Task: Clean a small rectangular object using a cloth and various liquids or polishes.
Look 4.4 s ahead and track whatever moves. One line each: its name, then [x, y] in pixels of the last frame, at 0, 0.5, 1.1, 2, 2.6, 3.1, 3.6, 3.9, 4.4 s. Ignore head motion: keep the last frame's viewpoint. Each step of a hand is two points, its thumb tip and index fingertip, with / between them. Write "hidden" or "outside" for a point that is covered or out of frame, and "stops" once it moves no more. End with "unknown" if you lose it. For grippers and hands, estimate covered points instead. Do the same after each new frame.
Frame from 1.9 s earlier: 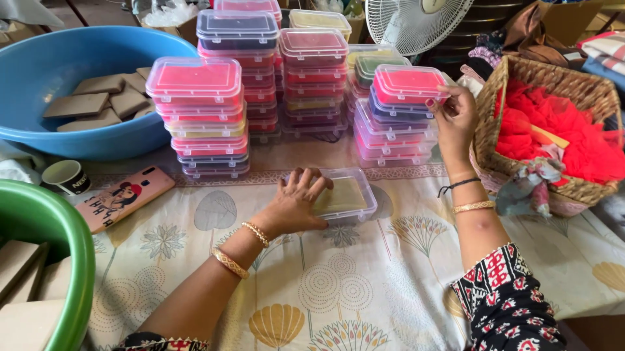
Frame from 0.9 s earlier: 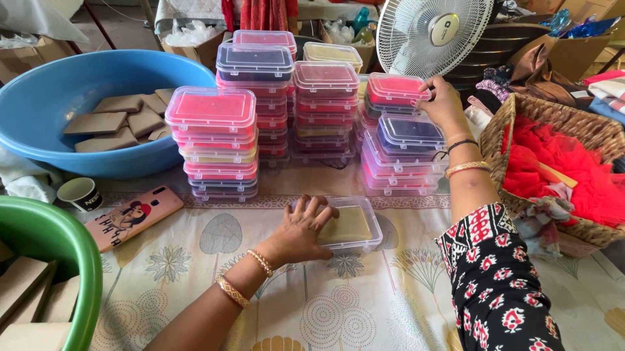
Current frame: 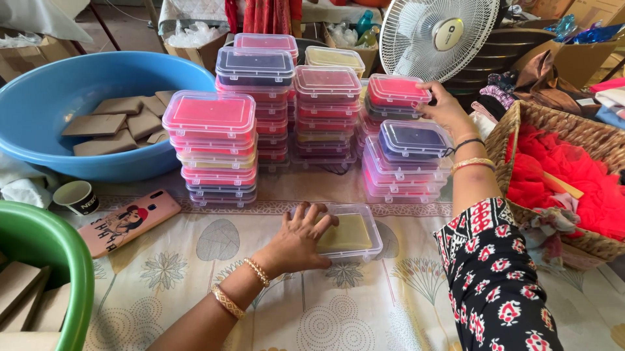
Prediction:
small clear box with pink contents: [398, 91] [422, 69] [415, 86] [386, 80] stops
small clear box with navy contents: [415, 138] [415, 138] [415, 138] [415, 138] [413, 141] [411, 139] [410, 137] [412, 137] [417, 126]
right hand: [413, 108]/[417, 87] [440, 74]/[446, 67] [434, 95]/[439, 85] [421, 85]/[405, 91] [423, 136]/[415, 124] [423, 169]/[415, 127] [426, 169]/[416, 133] [426, 163]/[426, 132] [430, 151]/[436, 122]

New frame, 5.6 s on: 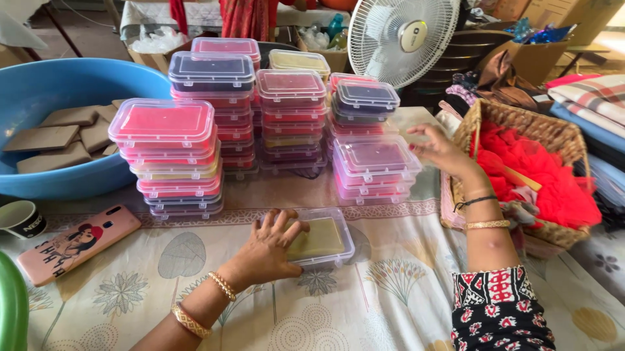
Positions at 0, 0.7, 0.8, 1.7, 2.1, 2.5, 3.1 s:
clear box with yellow contents: [312, 237] [312, 237] [312, 237] [363, 198] [388, 145] [389, 142] [384, 141]
left hand: [296, 271]/[306, 230] [296, 273]/[305, 231] [295, 272]/[304, 231] [345, 236]/[354, 190] [381, 169]/[384, 136] [378, 164]/[370, 137] [354, 188]/[350, 160]
right hand: [412, 148]/[411, 129] [401, 185]/[416, 155] [399, 190]/[419, 158] [391, 208]/[401, 183] [392, 204]/[405, 186] stops

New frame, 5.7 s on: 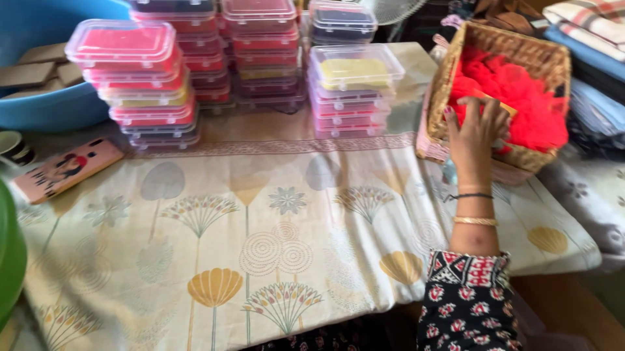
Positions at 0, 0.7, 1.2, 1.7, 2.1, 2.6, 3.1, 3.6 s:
right hand: [446, 112]/[462, 107] [603, 211]/[589, 211] [500, 312]/[500, 304] [462, 326]/[470, 297] [463, 315]/[469, 293] [459, 314]/[470, 291] [500, 341]/[492, 314] [511, 316]/[516, 304]

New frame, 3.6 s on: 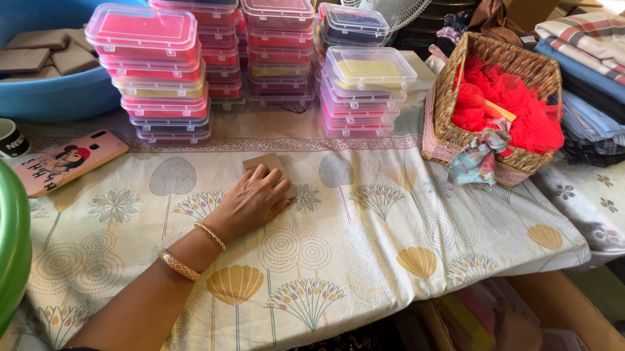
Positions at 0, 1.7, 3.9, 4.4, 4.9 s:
right hand: [493, 311]/[497, 300] [466, 317]/[471, 312] unknown

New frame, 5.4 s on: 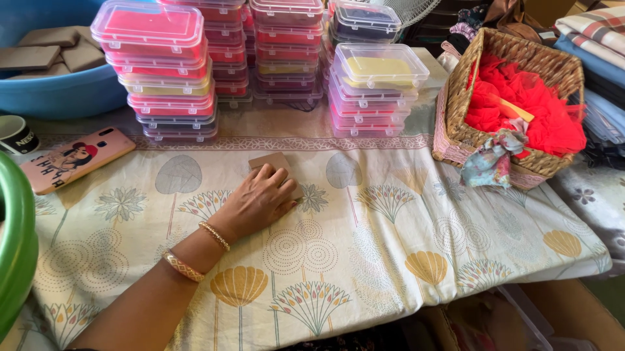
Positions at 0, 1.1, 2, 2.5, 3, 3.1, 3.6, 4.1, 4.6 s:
yellow mesh cloth: hidden hidden hidden hidden hidden hidden hidden [474, 323] [491, 322]
right hand: [484, 305]/[478, 296] [466, 311]/[465, 299] [467, 327]/[464, 313] unknown

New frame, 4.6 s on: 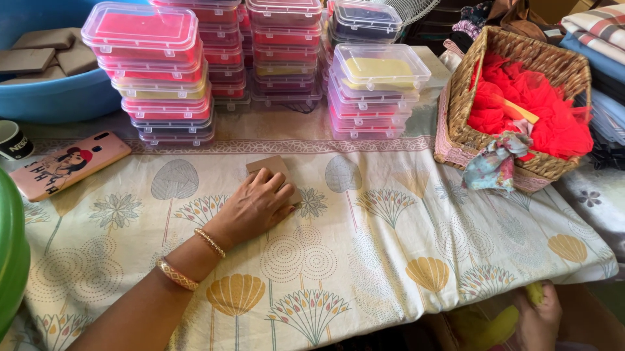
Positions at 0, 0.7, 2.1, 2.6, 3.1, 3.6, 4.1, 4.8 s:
yellow mesh cloth: [493, 324] [484, 343] [486, 125] [479, 124] [483, 118] [480, 114] [489, 113] [490, 115]
left hand: [295, 208]/[286, 194] [294, 205]/[285, 191] [290, 206]/[284, 191] [290, 206]/[284, 192] [291, 207]/[284, 193] [293, 207]/[286, 193] [294, 209]/[277, 175] [286, 197]/[271, 144]
right hand: [514, 289]/[525, 276] [509, 327]/[492, 311] [465, 127]/[465, 130] [472, 97]/[473, 113] [460, 114]/[470, 123] [451, 118]/[476, 138] [456, 121]/[470, 137] [512, 126]/[527, 124]

